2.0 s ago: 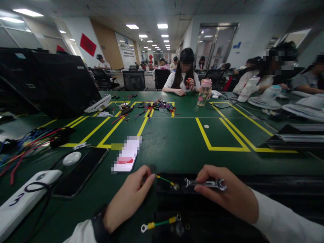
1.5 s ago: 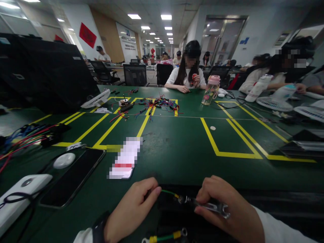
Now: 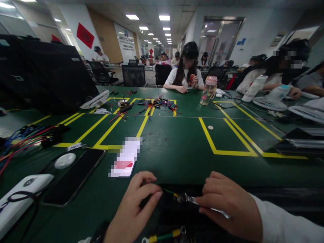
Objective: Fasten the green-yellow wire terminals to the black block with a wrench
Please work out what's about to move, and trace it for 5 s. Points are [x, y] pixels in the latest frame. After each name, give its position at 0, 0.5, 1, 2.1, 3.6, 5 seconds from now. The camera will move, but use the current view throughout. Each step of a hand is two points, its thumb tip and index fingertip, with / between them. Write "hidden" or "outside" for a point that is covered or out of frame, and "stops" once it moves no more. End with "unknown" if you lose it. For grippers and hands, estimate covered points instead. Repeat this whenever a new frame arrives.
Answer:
silver wrench: [207, 206] [202, 196] [207, 205] [203, 204] [202, 198] [202, 191]
left hand: [157, 197]/[163, 199] [169, 233]/[168, 190] [156, 194]/[168, 186] [160, 196]/[169, 189] [158, 188]/[164, 187] [158, 189]/[162, 190]
right hand: [202, 207]/[195, 207] [204, 199]/[199, 204] [201, 207]/[204, 214] [199, 204]/[202, 215] [198, 198]/[200, 201] [199, 193]/[201, 193]

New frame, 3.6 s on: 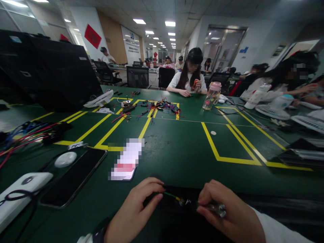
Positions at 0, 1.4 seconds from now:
silver wrench: [207, 207] [207, 200]
right hand: [202, 207]/[205, 211] [204, 202]/[205, 202]

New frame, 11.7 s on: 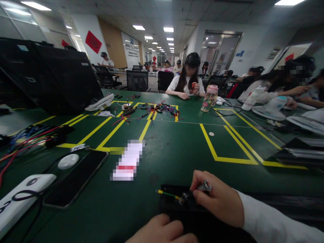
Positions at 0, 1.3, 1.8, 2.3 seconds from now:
short green-yellow wire with ring terminals: [169, 194] [169, 194] [169, 202] [168, 202]
right hand: [199, 193]/[196, 194] [194, 198]/[190, 198] [192, 196]/[188, 199] [192, 197]/[191, 197]

